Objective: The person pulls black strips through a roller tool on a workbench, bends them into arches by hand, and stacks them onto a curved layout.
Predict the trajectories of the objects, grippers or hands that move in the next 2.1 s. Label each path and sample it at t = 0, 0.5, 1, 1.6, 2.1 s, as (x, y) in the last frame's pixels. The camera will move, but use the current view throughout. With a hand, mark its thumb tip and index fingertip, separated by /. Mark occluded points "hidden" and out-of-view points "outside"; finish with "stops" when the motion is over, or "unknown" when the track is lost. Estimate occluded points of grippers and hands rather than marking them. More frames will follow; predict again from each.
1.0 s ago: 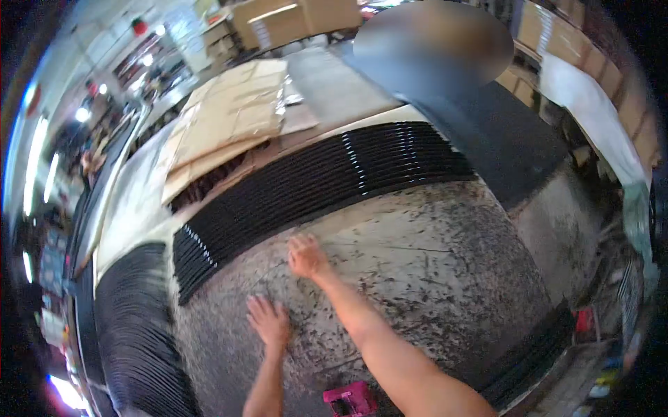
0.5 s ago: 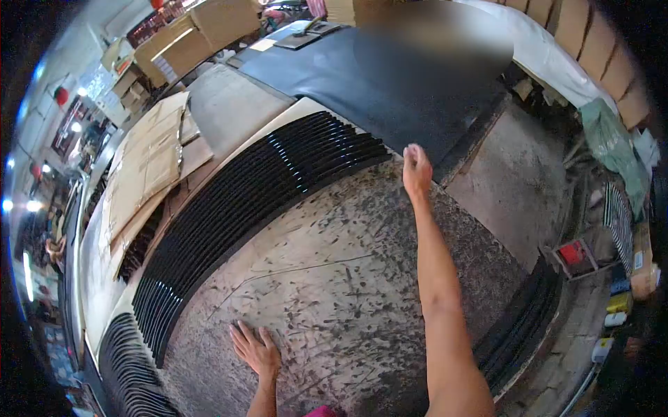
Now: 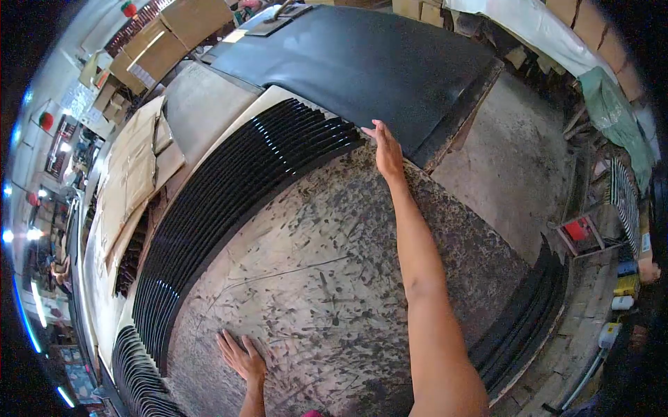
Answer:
right hand: (381, 123)/(374, 120) (374, 125)/(374, 124) (358, 168)/(374, 147) (361, 153)/(379, 129) (360, 155)/(377, 132)

